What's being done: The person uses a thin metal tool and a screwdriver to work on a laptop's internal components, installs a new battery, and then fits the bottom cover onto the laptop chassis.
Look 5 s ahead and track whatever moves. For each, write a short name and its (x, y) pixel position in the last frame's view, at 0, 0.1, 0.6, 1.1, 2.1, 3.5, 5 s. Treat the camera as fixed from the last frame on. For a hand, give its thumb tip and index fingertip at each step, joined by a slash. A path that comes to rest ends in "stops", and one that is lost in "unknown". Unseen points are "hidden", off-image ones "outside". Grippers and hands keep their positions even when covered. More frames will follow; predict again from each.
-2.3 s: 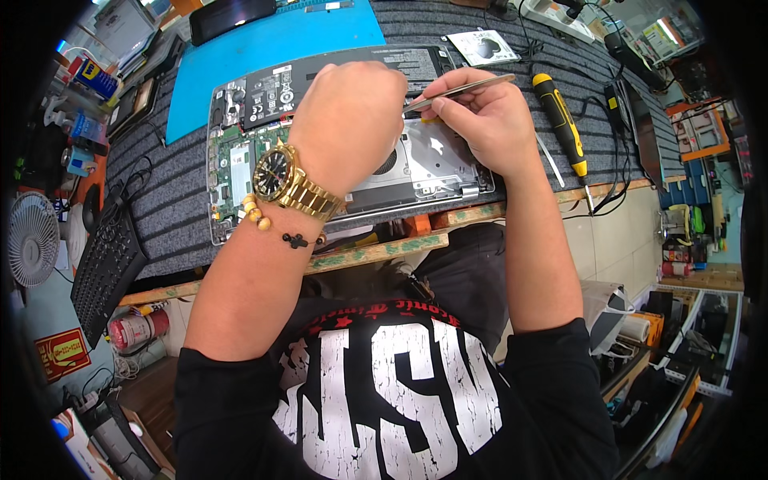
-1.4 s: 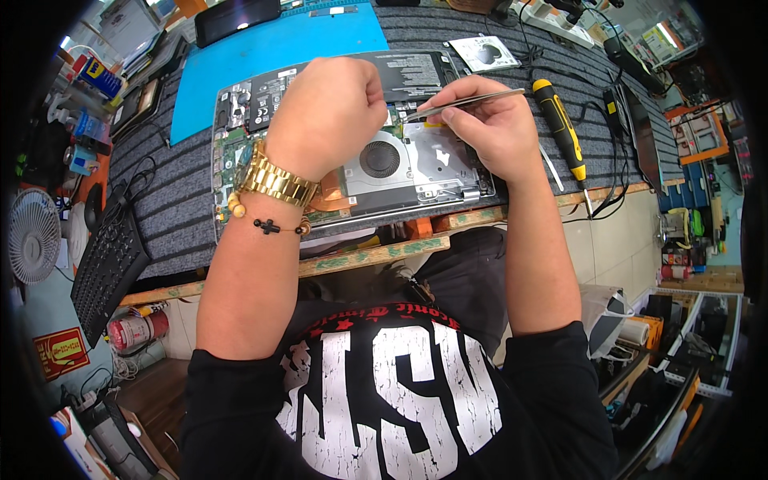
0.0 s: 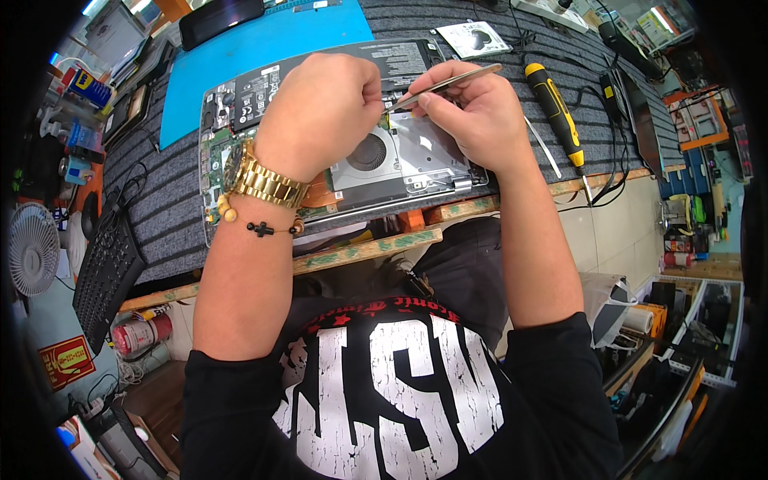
thin metal tweezers: (446, 84) (447, 84) (446, 85) (448, 86) (447, 84) (449, 86) (465, 72)
left hand: (373, 103)/(363, 98) (374, 102)/(363, 97) (373, 103)/(365, 98) (373, 102)/(362, 97) (374, 103)/(368, 101) (359, 92)/(353, 90) (361, 96)/(353, 94)
right hand: (422, 100)/(415, 92) (422, 99)/(414, 91) (423, 100)/(415, 92) (426, 101)/(418, 91) (422, 99)/(414, 93) (423, 102)/(415, 96) (464, 69)/(452, 61)

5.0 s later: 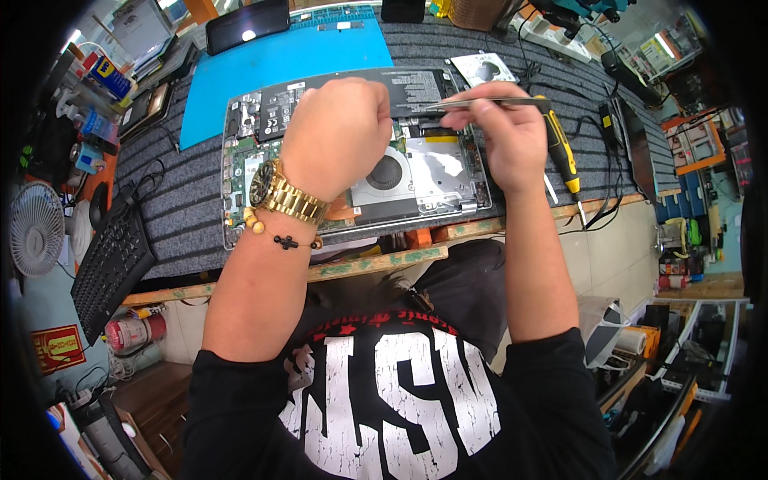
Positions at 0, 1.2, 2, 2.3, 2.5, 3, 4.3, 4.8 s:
thin metal tweezers: (478, 104) (505, 121) stops
silver 2.5-inch hard drive: (484, 71) (491, 57) (519, 159) (513, 182) (508, 188) (489, 181) (458, 149) (457, 149)
left hand: (382, 119)/(375, 117) (403, 122)/(390, 127) (411, 128)/(412, 118) (421, 127)/(423, 114) (418, 125)/(416, 116) (421, 123)/(410, 120) (421, 125)/(418, 125) (422, 120)/(421, 125)
right hand: (477, 101)/(467, 94) (502, 83)/(481, 35) (505, 189)/(525, 118) (503, 209)/(533, 144) (497, 216)/(529, 152) (482, 207)/(511, 147) (455, 174)/(475, 129) (452, 175)/(474, 130)

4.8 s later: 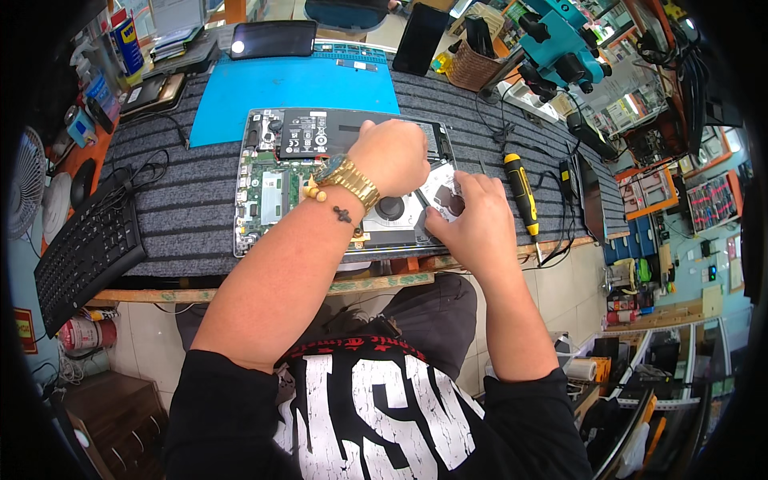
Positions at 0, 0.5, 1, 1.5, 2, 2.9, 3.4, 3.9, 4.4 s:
left hand: (418, 165)/(415, 169) (419, 163)/(419, 169) (422, 164)/(431, 168) (420, 168)/(431, 167) (422, 156)/(427, 163) (402, 137)/(407, 147) (402, 151)/(405, 160) (420, 220)/(422, 177) (425, 228)/(420, 180)
right hand: (439, 215)/(461, 179) (441, 211)/(459, 189) (438, 212)/(457, 192) (436, 212)/(455, 193) (433, 211)/(454, 191) (421, 203)/(446, 190) (429, 204)/(447, 199) (473, 233)/(470, 215) (471, 216)/(470, 212)

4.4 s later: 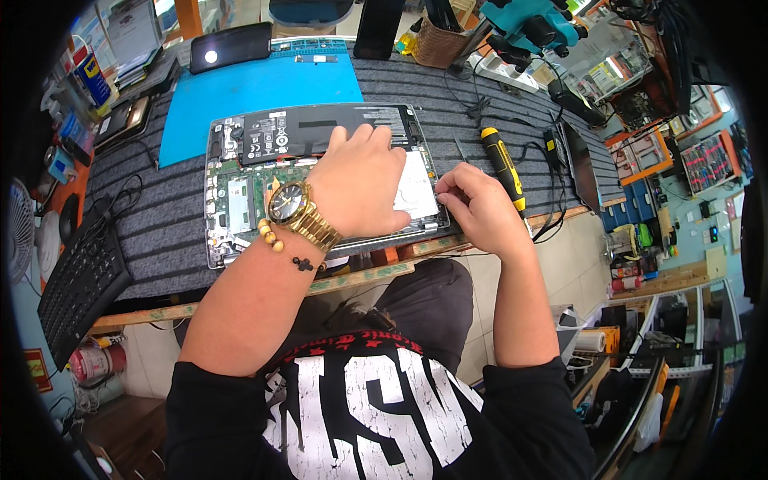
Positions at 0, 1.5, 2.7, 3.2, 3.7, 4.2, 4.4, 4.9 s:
left hand: (400, 216)/(390, 167) (403, 223)/(401, 162) (401, 218)/(405, 159) (410, 218)/(418, 160) (406, 217)/(405, 164) stops
right hand: (447, 198)/(447, 194) (459, 204)/(444, 197) (453, 209)/(443, 201) (456, 206)/(442, 199) (453, 207)/(439, 190) (442, 183)/(429, 162) (440, 165)/(424, 153) (439, 167)/(422, 155)

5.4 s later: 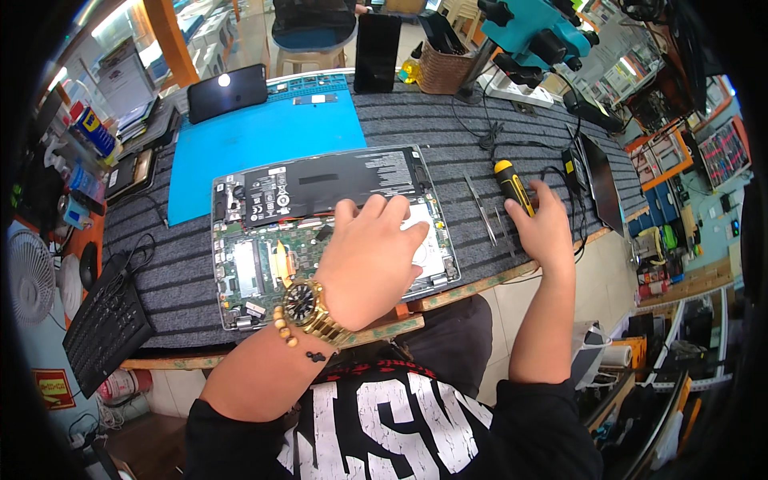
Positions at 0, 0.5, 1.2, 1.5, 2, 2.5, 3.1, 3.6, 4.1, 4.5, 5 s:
yellow and black electric screwdriver: (518, 196) (580, 142) (421, 54) (432, 56) (493, 84) (523, 134) (555, 159) (565, 174) (556, 172) (557, 150) (552, 148)
left hand: (411, 270)/(421, 233) (414, 264)/(418, 236) (407, 230)/(396, 222) (399, 218)/(390, 214) (389, 183)/(375, 168) (407, 202)/(397, 201) (411, 223)/(388, 219) (414, 209)/(394, 213) (418, 192)/(404, 194) (395, 161)/(390, 184) (401, 159)/(401, 168)
right hand: (515, 204)/(532, 185) (566, 151)/(576, 125) (406, 61)/(424, 45) (417, 61)/(433, 45) (488, 81)/(493, 69) (531, 130)/(527, 116) (568, 157)/(558, 144) (580, 176)/(569, 160) (575, 173)/(562, 157) (591, 163)/(564, 125) (590, 166)/(560, 118)

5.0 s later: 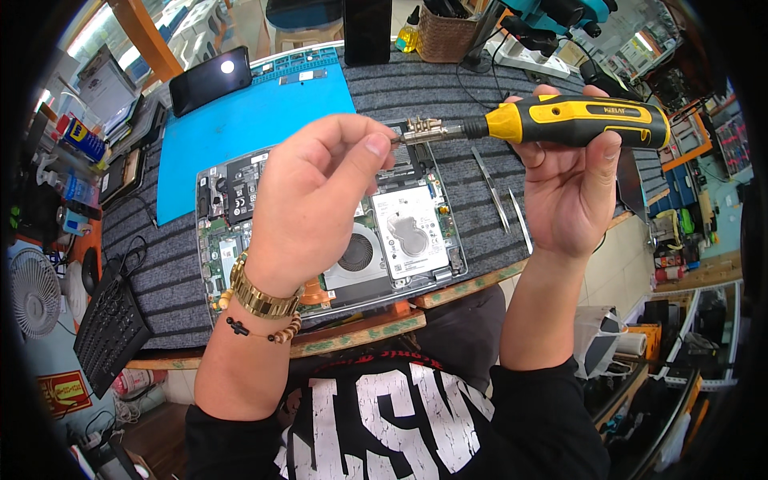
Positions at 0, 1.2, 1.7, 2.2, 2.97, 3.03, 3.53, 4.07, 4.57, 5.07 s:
yellow and black electric screwdriver: (575, 122) (490, 104) (446, 89) (430, 86) (425, 88) (426, 88) (420, 90) (524, 96) (560, 121) (585, 121)
left hand: (387, 137)/(390, 148) (311, 90)/(337, 103) (325, 85)/(331, 104) (317, 82)/(322, 101) (328, 131)/(339, 157) (342, 152)/(350, 174) (341, 201)/(336, 203) (394, 201)/(387, 196) (411, 181)/(404, 179) (412, 147)/(412, 164)
right hand: (622, 146)/(584, 87) (463, 132)/(478, 75) (404, 140)/(424, 71) (389, 139)/(416, 95) (387, 139)/(408, 88) (387, 140)/(407, 87) (381, 144)/(403, 78) (506, 110)/(513, 64) (562, 127)/(558, 90) (613, 132)/(595, 88)

